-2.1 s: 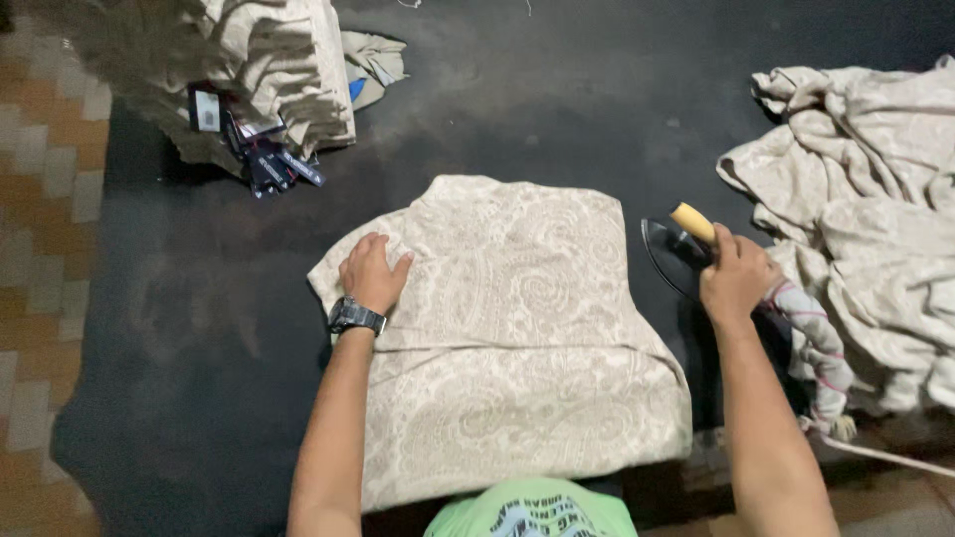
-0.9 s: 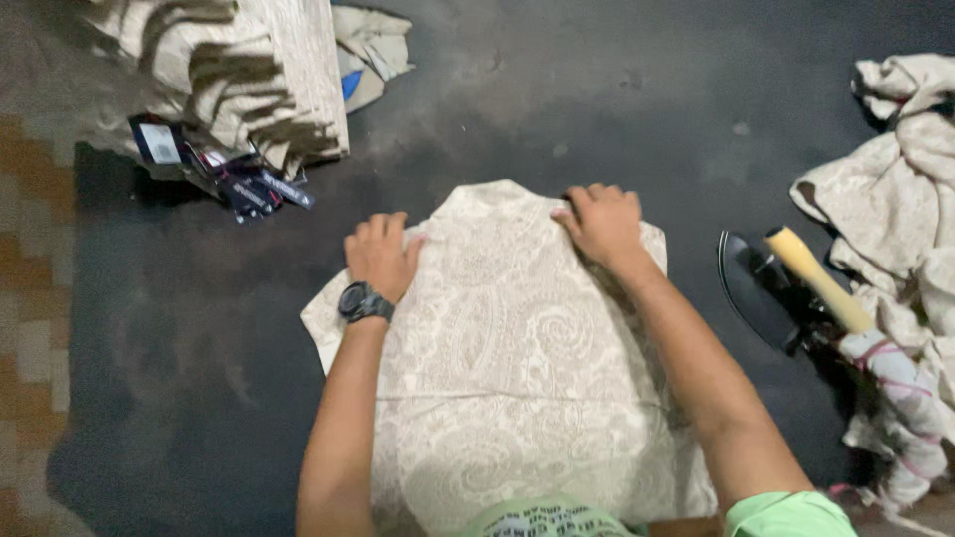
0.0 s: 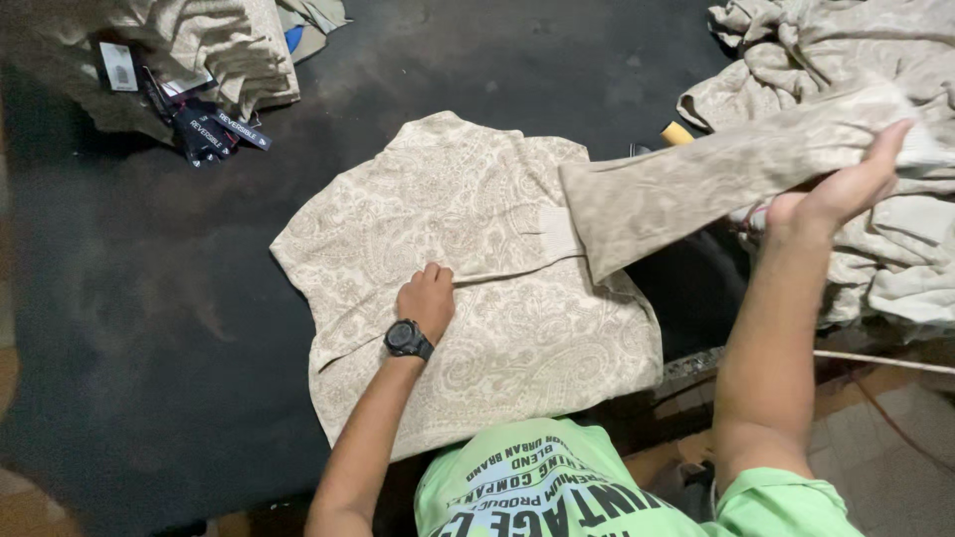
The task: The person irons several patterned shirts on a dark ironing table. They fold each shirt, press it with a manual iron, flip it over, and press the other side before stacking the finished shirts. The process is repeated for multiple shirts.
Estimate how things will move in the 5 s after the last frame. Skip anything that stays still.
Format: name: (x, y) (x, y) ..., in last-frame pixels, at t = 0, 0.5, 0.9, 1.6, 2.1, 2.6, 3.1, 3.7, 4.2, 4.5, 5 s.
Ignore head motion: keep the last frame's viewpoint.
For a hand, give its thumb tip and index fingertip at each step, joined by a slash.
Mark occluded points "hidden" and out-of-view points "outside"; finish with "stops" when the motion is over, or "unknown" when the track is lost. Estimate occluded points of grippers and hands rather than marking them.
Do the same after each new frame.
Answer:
beige paisley zip-neck shirt: (477, 283) (456, 271) (448, 280) (448, 282) (449, 283) (450, 293) (449, 298) (454, 304) (456, 297) (453, 297) (457, 305)
left hand: (450, 276)/(444, 268) (236, 294)/(282, 267) (294, 291)/(283, 281) (293, 290)/(275, 279) (303, 290)/(277, 277) (246, 337)/(191, 314) (190, 272)/(202, 272) (290, 257)/(277, 248) (282, 241)/(268, 241) (257, 225)/(256, 226) (261, 243)/(257, 235)
right hand: (892, 128)/(869, 114) (539, 166)/(537, 143) (548, 173)/(547, 163) (561, 270)/(554, 251) (398, 288)/(388, 262) (411, 259)/(414, 238) (352, 282)/(364, 240) (553, 230)/(540, 237) (573, 239)/(579, 234) (523, 270)/(521, 243) (480, 263)/(492, 228)

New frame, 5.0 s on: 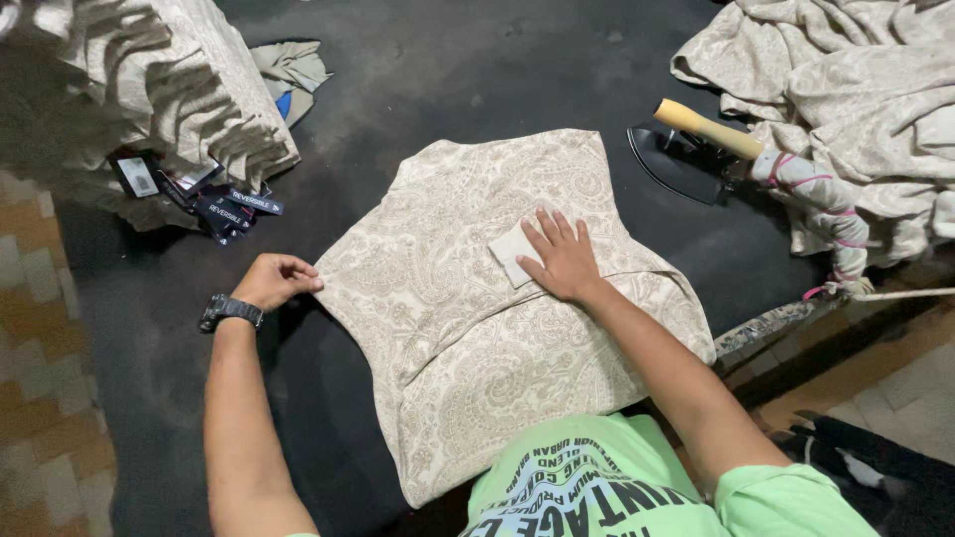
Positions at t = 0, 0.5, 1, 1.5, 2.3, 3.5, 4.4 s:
beige paisley zip-neck shirt: (507, 306) (511, 305) (512, 302) (502, 320) (472, 297) (520, 284) (521, 254)
left hand: (313, 286)/(308, 279) (357, 275)/(348, 257) (647, 208)/(624, 206) (540, 224)/(533, 233) (436, 464)/(431, 471) (481, 247)/(467, 244) (409, 176)/(391, 166)
right hand: (521, 259)/(525, 222) (682, 316)/(703, 299) (705, 357)/(699, 361) (674, 483)/(662, 460) (598, 484)/(593, 473) (593, 427)/(601, 422) (471, 108)/(496, 121)

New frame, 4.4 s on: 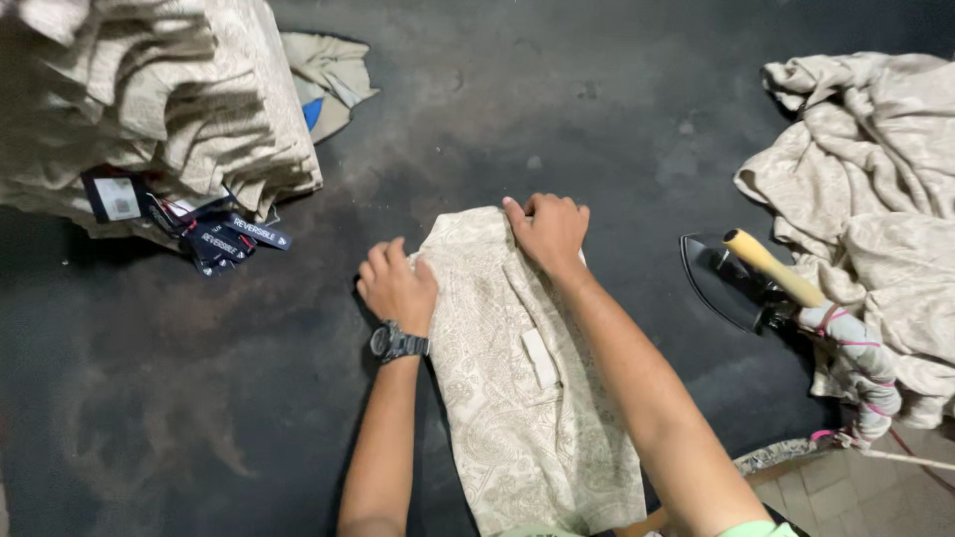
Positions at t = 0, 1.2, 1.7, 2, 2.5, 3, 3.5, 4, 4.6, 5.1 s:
beige paisley zip-neck shirt: (519, 373) (502, 369) (491, 367) (483, 367) (488, 389) (510, 419) (508, 413) (495, 391) (534, 391) (501, 319)
left hand: (419, 261)/(401, 246) (476, 337)/(458, 298) (456, 521)/(445, 518) outside outside outside outside outside (476, 532)/(478, 506) (410, 272)/(410, 273)
right hand: (501, 208)/(521, 221) (533, 314)/(538, 300) (606, 499)/(610, 495) (590, 503)/(593, 494) outside/(575, 517) outside (605, 525)/(611, 517) (600, 511)/(606, 507) (695, 481)/(688, 469) (558, 230)/(557, 241)

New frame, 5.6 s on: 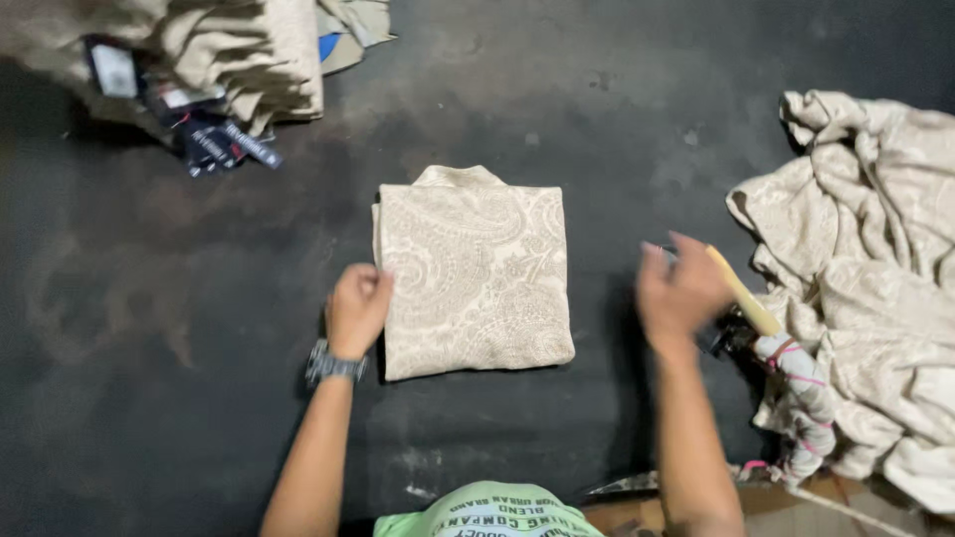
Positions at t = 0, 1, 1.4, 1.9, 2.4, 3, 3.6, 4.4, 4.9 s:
beige paisley zip-neck shirt: (473, 276) (477, 291) (485, 292) (477, 291) (485, 281) (485, 280) (485, 299) (475, 321) (482, 316)
black iron with wooden handle: (731, 306) (461, 199) (464, 293) (521, 273) (629, 293) (683, 256) stops
left hand: (391, 278)/(378, 282) (403, 378)/(393, 372) (399, 386)/(385, 381) (400, 386)/(385, 378) (400, 369)/(385, 368) (430, 214)/(421, 225) (375, 389)/(386, 371) (405, 391)/(397, 384) (399, 215)/(390, 234)
right hand: (652, 257)/(675, 249) (468, 197)/(476, 173) (482, 290)/(486, 267) (553, 293)/(551, 269) (645, 331)/(645, 279) (547, 216)/(548, 223) (584, 373)/(587, 359) (564, 357)/(563, 352) (554, 210)/(559, 232)

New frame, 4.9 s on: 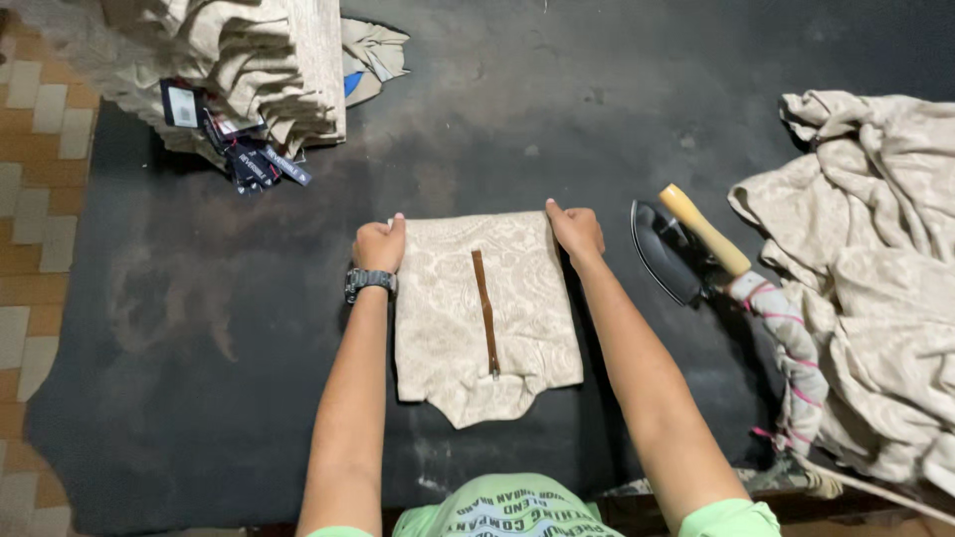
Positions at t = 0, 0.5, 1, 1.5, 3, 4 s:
beige paisley zip-neck shirt: (483, 310) (488, 291) (487, 285) (476, 311) (476, 315) (484, 309)
black iron with wooden handle: (680, 246) (680, 246) (681, 235) (514, 242) (505, 225) (504, 370)
left hand: (401, 217)/(394, 235) (391, 204)/(392, 218) (422, 268)/(406, 277) (420, 287)/(405, 299) (437, 331)/(418, 294) (394, 338)/(384, 308)
right hand: (547, 206)/(555, 228) (550, 187)/(552, 205) (701, 245)/(721, 234) (533, 235)/(534, 217) (518, 225)/(516, 207) (521, 382)/(505, 366)

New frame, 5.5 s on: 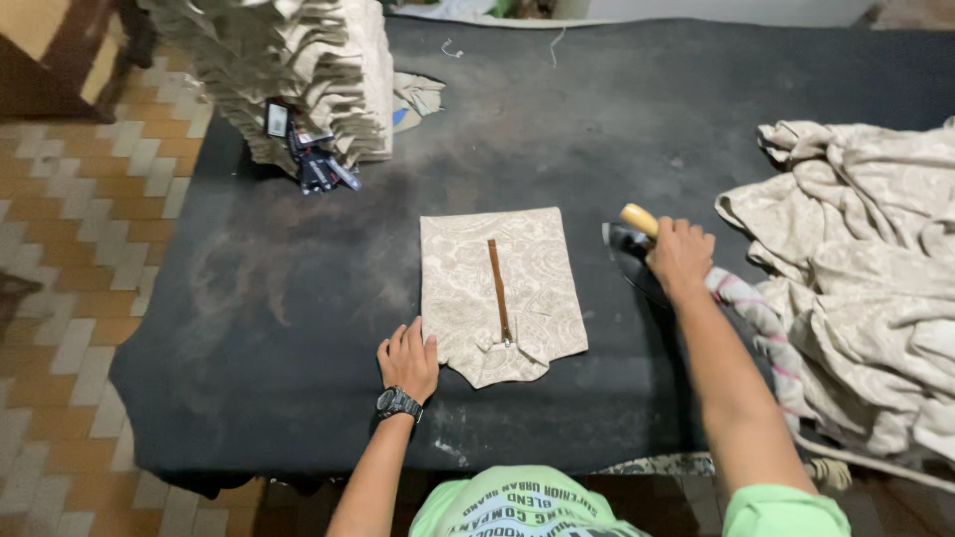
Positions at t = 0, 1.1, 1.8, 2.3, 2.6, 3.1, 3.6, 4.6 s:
beige paisley zip-neck shirt: (500, 292) (493, 240) (475, 90) (477, 101) stops
black iron with wooden handle: (642, 251) (696, 270) stops
beige paisley zip-neck shirt: hidden hidden hidden hidden hidden outside (658, 296) (488, 229)
left hand: (432, 338)/(417, 317) (450, 202)/(444, 204) (428, 136)/(411, 131) (446, 237)/(426, 215) (458, 334)/(453, 310) (454, 353)/(433, 334) (482, 311)/(494, 292) (313, 137)/(336, 128)
right hand: (645, 242)/(657, 220) (561, 225)/(559, 222) (551, 129)/(557, 133) (553, 225)/(563, 217) (804, 263)/(829, 262) outside outside/(687, 502) (721, 185)/(708, 189)

